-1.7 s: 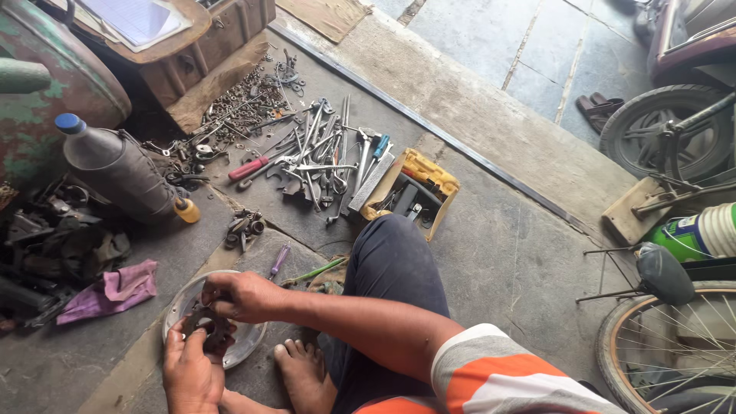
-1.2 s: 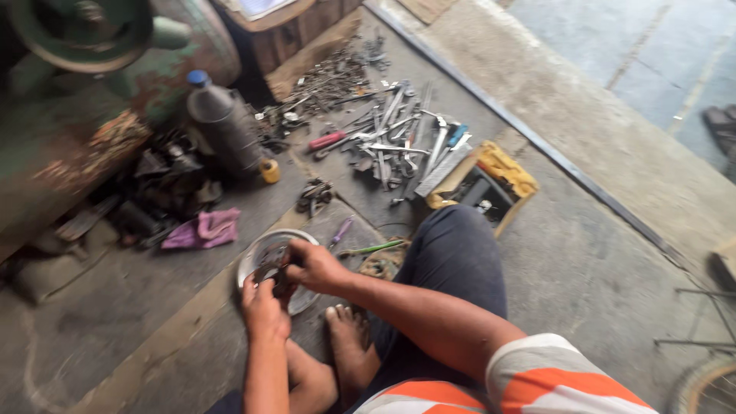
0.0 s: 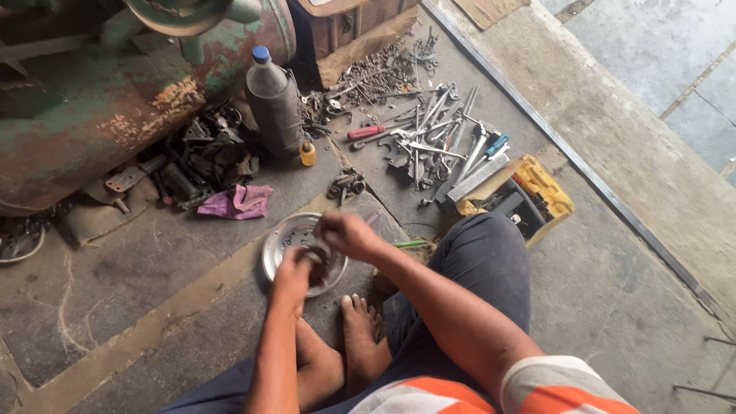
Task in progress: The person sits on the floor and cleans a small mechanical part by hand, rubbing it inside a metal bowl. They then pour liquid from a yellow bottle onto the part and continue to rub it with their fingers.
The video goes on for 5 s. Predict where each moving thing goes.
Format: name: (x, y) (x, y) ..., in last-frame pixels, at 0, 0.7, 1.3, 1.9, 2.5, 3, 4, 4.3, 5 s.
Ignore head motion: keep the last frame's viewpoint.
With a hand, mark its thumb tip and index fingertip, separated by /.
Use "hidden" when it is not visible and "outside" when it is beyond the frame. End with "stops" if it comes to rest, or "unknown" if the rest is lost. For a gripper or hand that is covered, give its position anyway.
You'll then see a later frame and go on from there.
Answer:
small toothed metal freewheel sprocket: (313, 261) (303, 255) (303, 257) (310, 251) (322, 270) (286, 245) (300, 248) (288, 241) (300, 245)
left hand: (308, 255)/(311, 246) (302, 255)/(298, 240) (302, 256)/(300, 244) (306, 251)/(305, 239) (317, 272)/(323, 257) (285, 248)/(277, 234) (299, 246)/(296, 235) (287, 240)/(284, 227) (299, 240)/(296, 234)
right hand: (323, 238)/(317, 235) (317, 243)/(314, 237) (316, 249)/(314, 242) (321, 242)/(319, 234) (321, 254)/(314, 248) (317, 222)/(317, 219) (305, 236)/(303, 231) (304, 236)/(303, 227) (312, 234)/(311, 225)

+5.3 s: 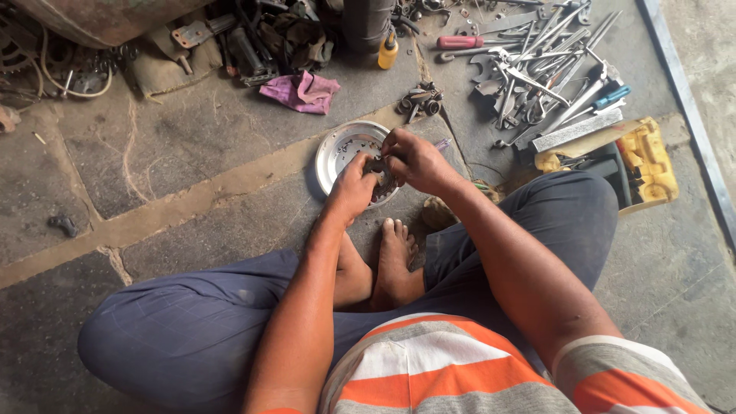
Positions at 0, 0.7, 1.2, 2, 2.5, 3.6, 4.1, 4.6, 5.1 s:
small toothed metal freewheel sprocket: (378, 174) (370, 167) (378, 180) (379, 188) (380, 169) (377, 177) (387, 191) (361, 154) (371, 170)
left hand: (372, 175)/(376, 162) (374, 161)/(372, 144) (374, 175)/(377, 166) (379, 183)/(383, 170) (378, 174)/(370, 160) (375, 173)/(365, 165) (383, 192)/(385, 178) (362, 155)/(353, 146) (370, 168)/(370, 160)
right hand: (391, 162)/(388, 152) (388, 160)/(387, 149) (399, 171)/(396, 160) (397, 181)/(399, 172) (398, 177)/(395, 165) (393, 178)/(394, 170) (395, 180)/(391, 173) (390, 148)/(388, 142) (385, 162)/(383, 156)

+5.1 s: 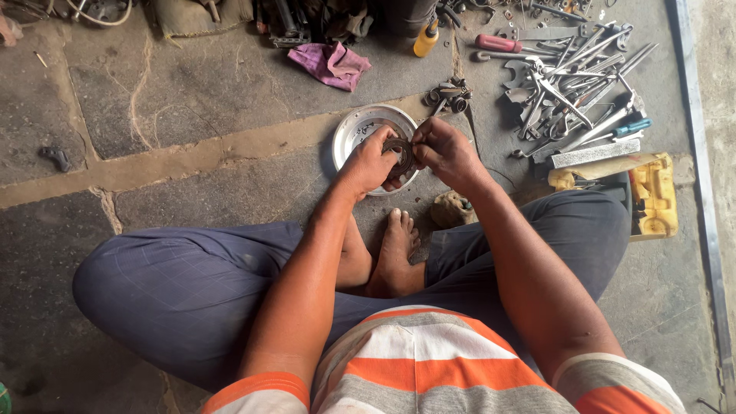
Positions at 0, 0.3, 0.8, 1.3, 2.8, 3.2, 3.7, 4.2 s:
small toothed metal freewheel sprocket: (398, 155) (397, 132) (407, 136) (405, 133) (402, 127) (405, 130) (390, 126) (400, 125)
left hand: (396, 153)/(398, 145) (396, 134)/(389, 125) (405, 137)/(404, 124) (410, 140)/(404, 122) (398, 134)/(392, 108) (400, 136)/(400, 113) (391, 129)/(389, 108) (399, 135)/(392, 109)
right hand: (414, 150)/(414, 143) (420, 134)/(426, 130) (425, 130)/(430, 123) (442, 121)/(447, 119) (426, 129)/(432, 127) (430, 126)/(434, 121) (441, 124)/(444, 122) (425, 127)/(432, 125)

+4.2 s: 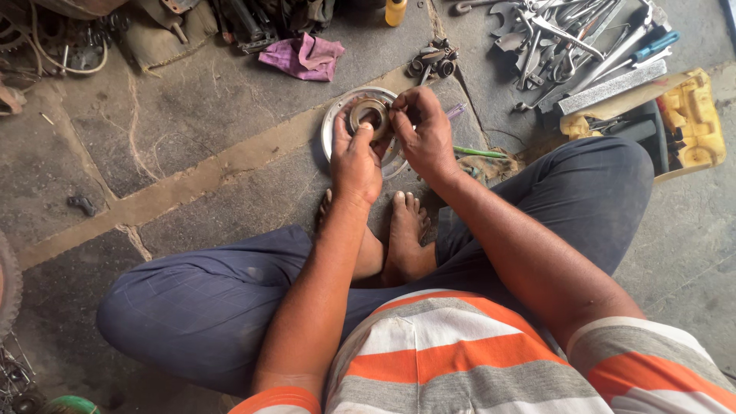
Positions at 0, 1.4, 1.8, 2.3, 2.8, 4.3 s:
small toothed metal freewheel sprocket: (368, 117) (368, 130) (362, 128) (372, 139) (381, 145) (360, 135)
left hand: (369, 128)/(358, 103) (368, 127)/(363, 111) (364, 125)/(361, 110) (369, 137)/(362, 115) (379, 146)/(380, 128) (363, 140)/(355, 120)
right hand: (394, 113)/(401, 109) (392, 120)/(394, 114) (387, 125)/(392, 117) (387, 119)/(390, 113) (385, 123)/(386, 119) (383, 135)/(385, 128)

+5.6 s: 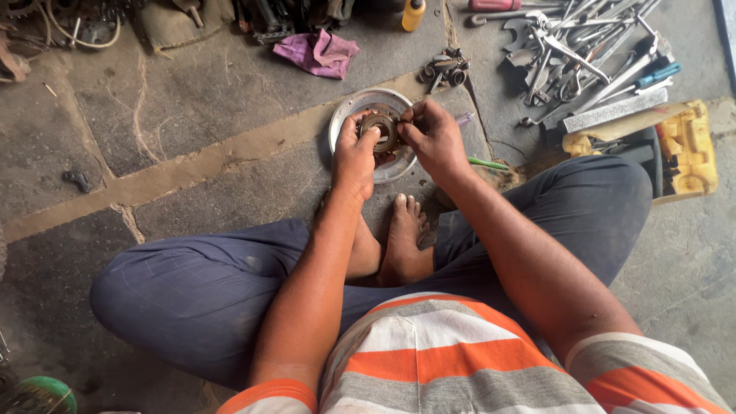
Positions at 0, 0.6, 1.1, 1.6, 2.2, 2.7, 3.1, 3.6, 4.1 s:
small toothed metal freewheel sprocket: (378, 132) (382, 138) (397, 152) (383, 150) (385, 151) (373, 153) (374, 153) (377, 153) (378, 141)
left hand: (378, 129)/(375, 113) (376, 138)/(373, 118) (400, 145)/(402, 130) (380, 143)/(376, 130) (381, 144)/(377, 132) (372, 150)/(367, 132) (372, 151)/(370, 135) (377, 151)/(378, 133) (379, 137)/(372, 122)
right hand: (400, 125)/(405, 121) (399, 131)/(404, 125) (412, 134)/(412, 118) (410, 141)/(411, 129) (410, 143)/(412, 133) (401, 146)/(405, 139) (400, 144)/(405, 140) (402, 149)/(401, 141) (402, 140)/(409, 134)

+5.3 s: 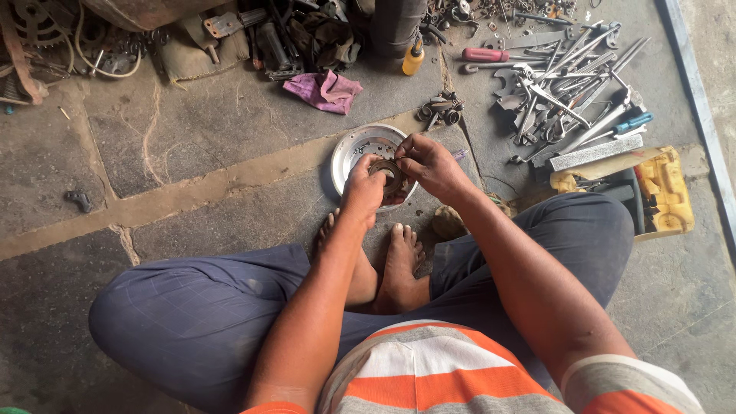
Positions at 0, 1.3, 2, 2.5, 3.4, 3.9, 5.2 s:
small toothed metal freewheel sprocket: (385, 176) (379, 169) (379, 158) (395, 173) (390, 158) (393, 188) (377, 169)
left hand: (383, 175)/(386, 160) (380, 166)/(378, 151) (378, 159)/(372, 142) (394, 171)/(396, 154) (387, 159)/(384, 142) (392, 184)/(395, 167) (378, 165)/(378, 151)
right hand: (399, 160)/(398, 156) (397, 163)/(403, 160) (409, 151)/(408, 143) (404, 150)/(406, 146) (416, 162)/(419, 155) (415, 173)/(415, 164) (397, 170)/(401, 159)

